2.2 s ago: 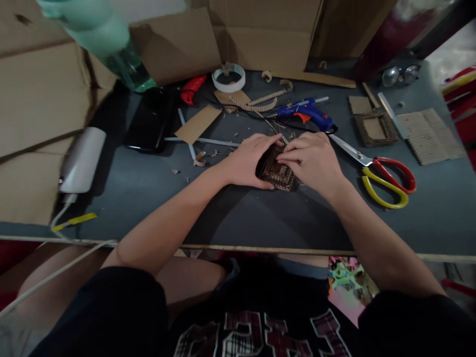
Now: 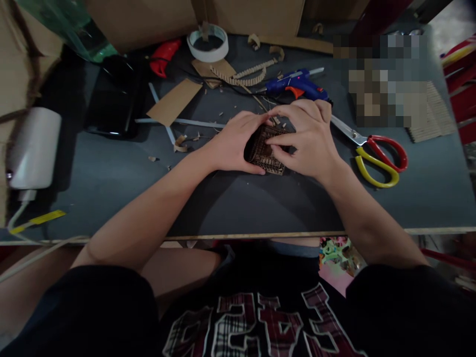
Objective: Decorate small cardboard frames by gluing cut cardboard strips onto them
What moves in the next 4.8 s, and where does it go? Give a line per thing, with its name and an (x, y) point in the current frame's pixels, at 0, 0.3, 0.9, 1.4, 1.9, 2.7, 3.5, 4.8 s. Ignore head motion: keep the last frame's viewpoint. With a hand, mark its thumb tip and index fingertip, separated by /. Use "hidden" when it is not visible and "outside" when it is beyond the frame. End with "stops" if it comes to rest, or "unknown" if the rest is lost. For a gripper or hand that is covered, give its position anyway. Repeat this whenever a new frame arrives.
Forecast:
square layered cardboard frame: (269, 149) (270, 146) (278, 120) (273, 129) (273, 132) (276, 135) (276, 129) (267, 157)
left hand: (264, 181)/(279, 121) (266, 176)/(275, 114) (261, 142)/(254, 83) (271, 135)/(263, 121) (272, 137)/(265, 126) (263, 119)/(265, 101) (262, 117)/(261, 96) (227, 77)/(219, 100)
right hand: (274, 142)/(264, 147) (281, 130)/(269, 123) (284, 121)/(279, 113) (277, 133)/(276, 120) (276, 132)/(276, 126) (289, 118)/(284, 109) (303, 122)/(305, 91) (289, 120)/(292, 134)

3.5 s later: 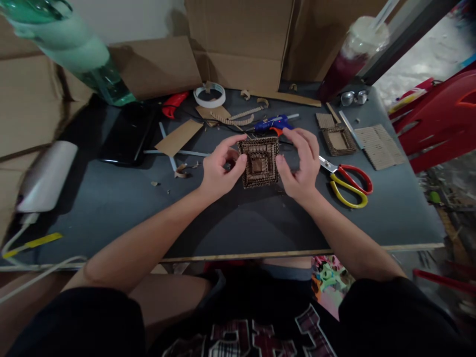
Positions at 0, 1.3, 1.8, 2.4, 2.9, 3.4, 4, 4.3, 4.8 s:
square layered cardboard frame: (260, 162) (254, 183) stops
short cut cardboard strip: hidden hidden hidden (253, 148) (251, 150) (251, 156) (251, 176) stops
left hand: (248, 154)/(247, 138) (222, 125)/(216, 137) (220, 131)/(219, 151) (255, 163)/(252, 140) (253, 156)/(254, 144) (254, 163)/(254, 147) (248, 212)/(266, 149) (250, 210)/(269, 151) (251, 208)/(268, 152)
right hand: (279, 158)/(279, 136) (271, 153)/(275, 163) (263, 151)/(263, 153) (254, 150)/(256, 153) (254, 152)/(255, 142) (256, 158)/(252, 153) (254, 175)/(252, 175) (254, 175)/(252, 177) (256, 178)/(252, 179)

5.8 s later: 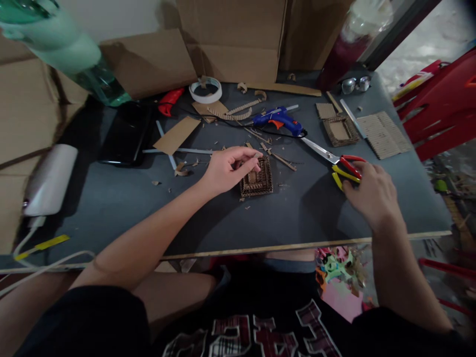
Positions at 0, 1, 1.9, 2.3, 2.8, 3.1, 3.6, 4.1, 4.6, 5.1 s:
scissors with red and yellow handles: (336, 162) (365, 182) (304, 189) (302, 192) (303, 192) (302, 191) (299, 192) (299, 192) (297, 190) (289, 181)
short cut cardboard strip: (260, 156) (264, 163) (262, 157) (263, 162) (266, 163) (264, 163) (262, 163) (262, 164) (260, 162) (254, 155)
left hand: (257, 159)/(261, 157) (263, 165)/(267, 165) (264, 155)/(266, 164) (270, 159)/(268, 169) (272, 162)/(270, 171) (271, 163)/(269, 172) (269, 162)/(268, 175) (269, 162)/(268, 174) (267, 160)/(266, 171) (262, 153)/(260, 167)
right hand: (343, 180)/(347, 165) (359, 195)/(356, 203) (319, 223)/(301, 206) (316, 225)/(302, 209) (317, 226)/(309, 210) (312, 227)/(305, 209) (314, 231)/(298, 208) (312, 228)/(301, 210) (295, 218)/(303, 208) (285, 202)/(300, 201)

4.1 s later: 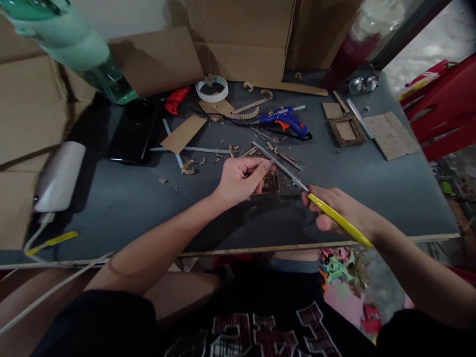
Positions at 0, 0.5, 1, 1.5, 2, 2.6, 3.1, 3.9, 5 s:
scissors with red and yellow handles: (308, 192) (305, 191) (298, 182) (297, 181) (296, 181) (339, 170) (352, 176) stops
blue hot glue gun: (285, 120) (285, 120) (285, 120) (285, 120) (285, 120) (285, 120) (285, 120) (290, 117) (286, 143)
short cut cardboard strip: (271, 164) (269, 162) (264, 155) (265, 154) (264, 155) (257, 147) (227, 135) (228, 143) hidden
left hand: (279, 162)/(276, 175) (277, 160)/(274, 171) (272, 153)/(268, 167) (271, 152)/(268, 164) (272, 153)/(268, 166) (258, 140)/(259, 149) (225, 124)/(225, 135) (229, 137)/(230, 138) (243, 196)/(251, 156)
right hand: (322, 229)/(308, 210) (305, 218)/(311, 209) (295, 203)/(308, 202) (285, 197)/(306, 200) (285, 197)/(307, 200) (327, 184)/(342, 191) (359, 178)/(369, 186) (285, 124)/(295, 128) (282, 153)/(281, 137)

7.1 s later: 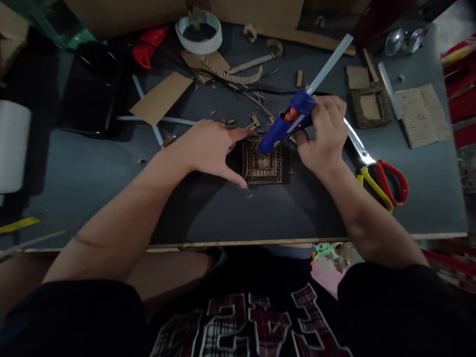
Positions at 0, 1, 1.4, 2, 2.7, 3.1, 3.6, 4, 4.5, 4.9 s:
square layered cardboard frame: (263, 161) (263, 161) (263, 161) (263, 161) (263, 161) (263, 161) (263, 161) (264, 158) (269, 142) (267, 141)
blue hot glue gun: (292, 119) (292, 121) (295, 122) (294, 124) (297, 83) (295, 89) stops
short cut cardboard strip: hidden hidden hidden hidden hidden (265, 115) (272, 123) (269, 139) (266, 147) (263, 148)
left hand: (245, 188)/(252, 134) (247, 188)/(251, 133) (248, 189)/(251, 133) (249, 187)/(253, 133) (212, 87)/(220, 72) (257, 113)/(261, 82) (268, 179)/(269, 88) (254, 192)/(277, 117) (263, 180)/(281, 114) (261, 176)/(276, 112)
right hand: (289, 128)/(290, 108) (295, 126)/(291, 110) (297, 127)/(293, 105) (294, 131)/(292, 107) (286, 95)/(302, 101) (275, 107)/(269, 103) (272, 126)/(271, 132) (272, 138)/(272, 144) (270, 144)/(268, 148) (268, 144)/(265, 149)

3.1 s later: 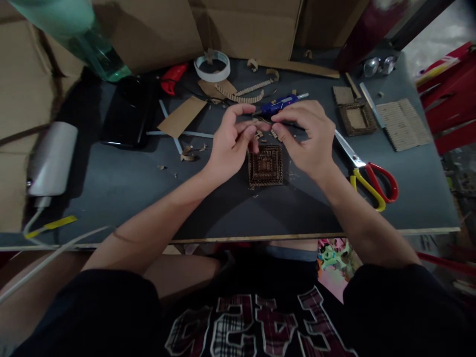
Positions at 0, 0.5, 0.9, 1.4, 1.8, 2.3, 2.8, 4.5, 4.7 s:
square layered cardboard frame: (266, 165) (266, 165) (267, 162) (270, 148) (269, 148) (270, 149) (269, 149) (264, 119) (264, 120)
short cut cardboard strip: (266, 127) (273, 133) (270, 145) (268, 152) (265, 153) (266, 152) (267, 151) hidden hidden
left hand: (261, 126)/(262, 102) (271, 179)/(269, 107) (259, 192)/(276, 128) (266, 181)/(280, 126) (264, 178)/(275, 124) stops
right hand: (275, 121)/(269, 118) (273, 135)/(272, 140) (273, 144)/(273, 149) (271, 150)/(269, 154) (269, 150)/(267, 155) (266, 148)/(269, 157) (272, 151)/(266, 154) (268, 154)/(270, 134) (276, 147)/(304, 101)

